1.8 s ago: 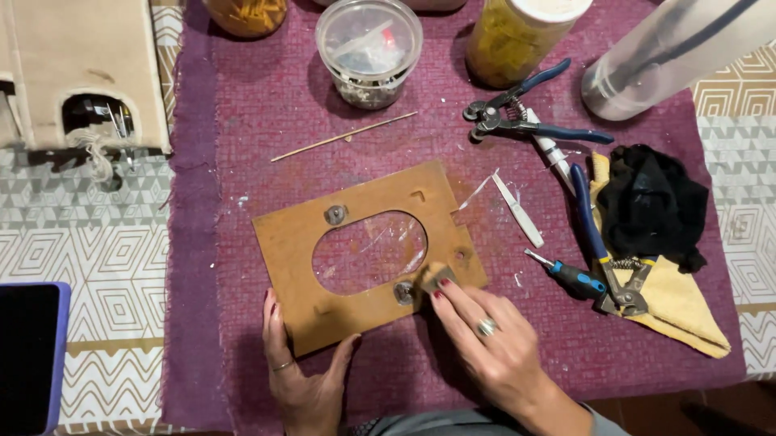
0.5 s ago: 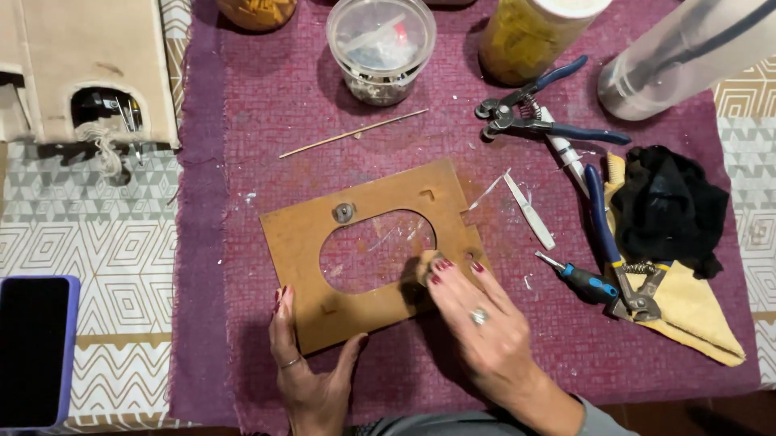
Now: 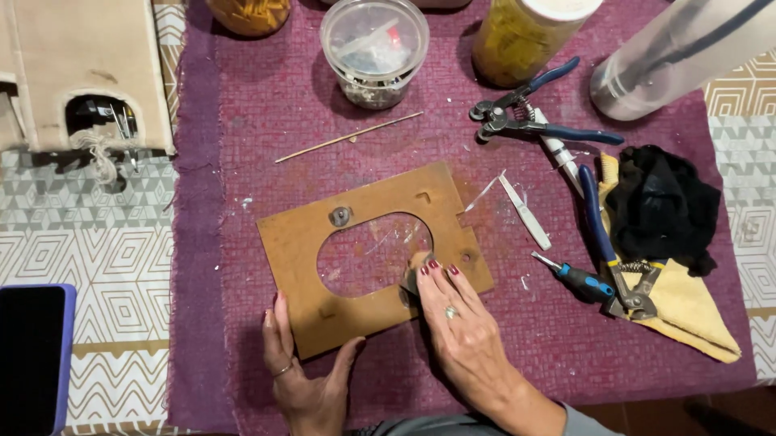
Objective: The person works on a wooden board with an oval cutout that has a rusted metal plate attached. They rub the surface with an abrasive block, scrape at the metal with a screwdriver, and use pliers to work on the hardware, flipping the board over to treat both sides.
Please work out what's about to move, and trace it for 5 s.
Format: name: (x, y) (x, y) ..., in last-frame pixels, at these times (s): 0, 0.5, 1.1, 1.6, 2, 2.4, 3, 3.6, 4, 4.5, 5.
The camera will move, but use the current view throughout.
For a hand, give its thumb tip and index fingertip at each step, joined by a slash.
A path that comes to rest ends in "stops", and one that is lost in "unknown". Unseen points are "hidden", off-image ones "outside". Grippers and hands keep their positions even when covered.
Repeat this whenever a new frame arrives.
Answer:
gray abrasive sanding piece: (417, 271) (423, 288) (485, 298) (481, 278) (470, 252) (441, 246) (434, 244) (430, 205) (431, 199) (459, 268) (478, 242)
left hand: (359, 345)/(272, 318) (357, 343)/(267, 319) (357, 341)/(260, 324) (354, 343)/(257, 333) (348, 340)/(268, 322) (352, 339)/(269, 323) (350, 342)/(253, 331) stops
right hand: (427, 312)/(421, 271) (436, 329)/(430, 287) (512, 316)/(504, 272) (501, 281)/(483, 248) (475, 274)/(473, 246) (454, 278)/(438, 255) (439, 272)/(424, 253) (443, 235)/(424, 215) (442, 231)/(425, 209) (468, 300)/(456, 273) (482, 266)/(480, 241)

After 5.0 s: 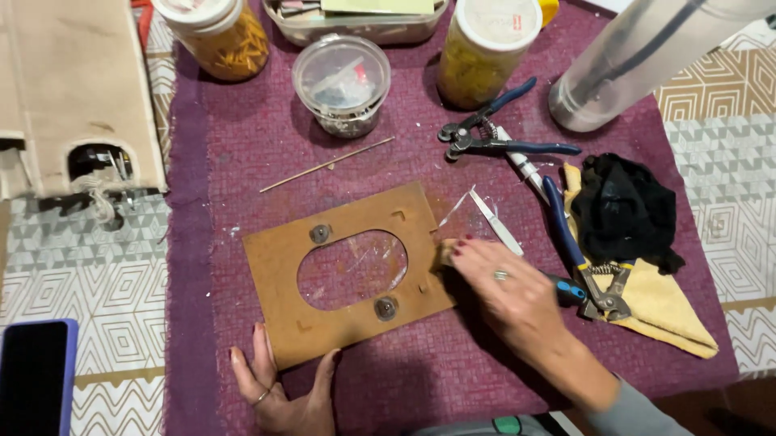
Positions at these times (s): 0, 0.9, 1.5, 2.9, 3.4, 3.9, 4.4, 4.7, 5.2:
rusty plate with oval cutout: (352, 272) (352, 266) (357, 264) (367, 262) (358, 278) (355, 278) (347, 277) stops
gray abrasive sanding piece: (447, 252) (435, 286) (463, 281) hidden (491, 272) stops
blue and black screwdriver: (567, 291) (567, 291) (567, 291) (567, 291) (567, 291) (567, 291) (567, 291) (545, 275) (429, 272)
left hand: (335, 355)/(239, 353) (332, 352)/(226, 354) (313, 365)/(235, 336) (266, 321)/(279, 315) (256, 317)/(270, 304) (201, 284)/(218, 282) (305, 359)/(247, 293) (348, 364)/(295, 353) (348, 352)/(263, 283)
right hand: (458, 275)/(454, 251) (454, 323)/(440, 297) (471, 300)/(470, 268) (596, 201)/(471, 170) (470, 302)/(462, 260) (471, 319)/(457, 286) (523, 318)/(511, 285) (574, 304)/(566, 264) (466, 269)/(444, 246)

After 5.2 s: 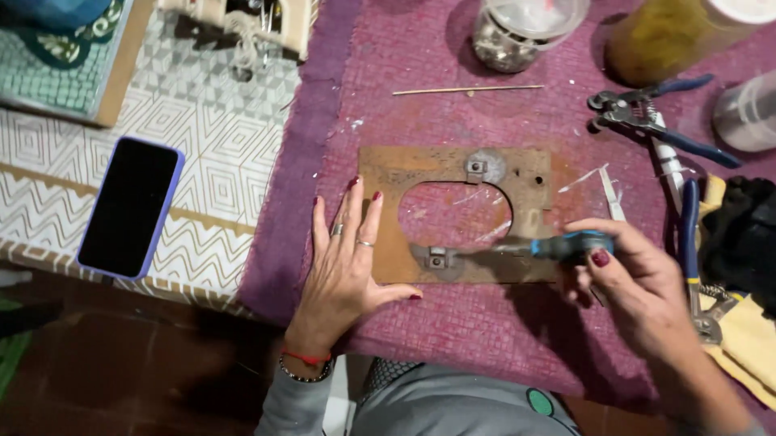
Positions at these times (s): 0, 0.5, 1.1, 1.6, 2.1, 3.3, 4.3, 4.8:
blue and black screwdriver: (560, 246) (561, 177) (532, 148) (523, 147) (520, 147) (476, 159) (483, 156) (484, 151)
left hand: (423, 296)/(375, 197) (434, 276)/(390, 140) (454, 179)/(472, 100) (459, 185)/(468, 97) (459, 184)/(465, 97) (450, 180)/(459, 92) (453, 181)/(446, 78) (449, 181)/(446, 81)
right hand: (590, 258)/(570, 228) (600, 171)/(583, 170) (551, 150)/(543, 147) (543, 148)/(537, 154) (539, 149)/(536, 149) (493, 154)/(522, 132) (552, 205)/(505, 148) (502, 172)/(506, 140)

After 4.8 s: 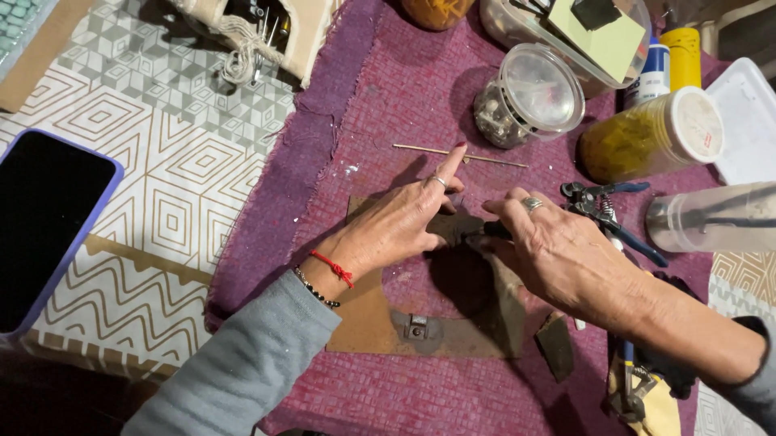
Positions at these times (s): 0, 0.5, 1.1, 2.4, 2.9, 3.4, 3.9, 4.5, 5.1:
blue and black screwdriver: (490, 229) (477, 233) (476, 235) (528, 239) (527, 232) (513, 235) stops
right hand: (493, 249)/(502, 219) (498, 237)/(499, 225) (504, 256)/(490, 243) (529, 252)/(528, 232) (531, 235)/(538, 229) (516, 249)/(525, 222) (515, 248)/(523, 224) (510, 248)/(522, 227) (509, 244)/(528, 226)

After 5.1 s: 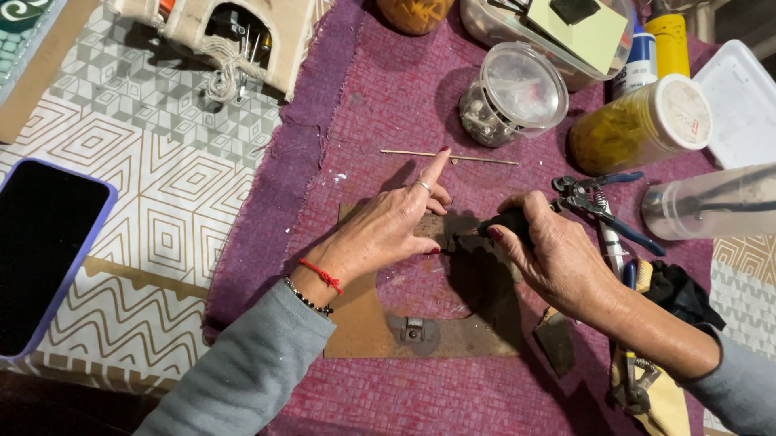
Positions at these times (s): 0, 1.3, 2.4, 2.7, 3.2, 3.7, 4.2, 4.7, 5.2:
rusty plate with oval cutout: (428, 282) (420, 278) (422, 279) (421, 277) (422, 279) (422, 280) (429, 285) (438, 288) (434, 302)
blue and black screwdriver: (500, 225) (482, 225) (486, 227) (482, 228) (480, 232) (477, 236) (558, 250) (482, 352) (547, 312)
left hand: (429, 247)/(442, 150) (421, 245)/(435, 148) (424, 240)/(436, 147) (418, 239)/(437, 145) (420, 238)/(438, 147) (417, 240)/(436, 146) (424, 251)/(445, 154) (401, 361)/(410, 244) (377, 402)/(326, 315)
right hand: (495, 238)/(513, 218) (488, 224)/(514, 219) (485, 237)/(504, 225) (482, 238)/(501, 225) (486, 243)/(496, 231) (494, 250)/(489, 234) (554, 271)/(559, 233) (487, 375)/(479, 337) (553, 330)/(528, 305)

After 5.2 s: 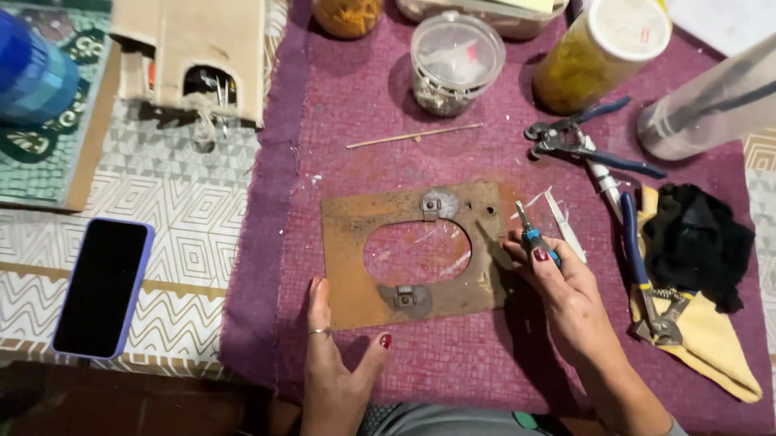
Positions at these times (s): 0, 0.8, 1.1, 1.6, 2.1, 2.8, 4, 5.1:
rusty plate with oval cutout: (417, 253) (397, 235) (417, 251) (438, 239) (439, 237) stops
blue and black screwdriver: (533, 239) (458, 171) (472, 181) (522, 297) (532, 303) (522, 296) (512, 284) (506, 268)
left hand: (386, 349)/(324, 284) (337, 344)/(319, 295) (361, 359)/(372, 335) (490, 334)/(452, 252) (482, 324)/(445, 273) (480, 322)/(443, 271) (447, 325)/(395, 259) (480, 321)/(439, 263)
right hand: (538, 254)/(517, 238) (461, 183)/(458, 176) (480, 196)/(469, 182) (528, 317)/(535, 293) (533, 309)/(544, 292) (516, 302)/(529, 283) (503, 288)/(528, 286) (500, 279)/(518, 270)

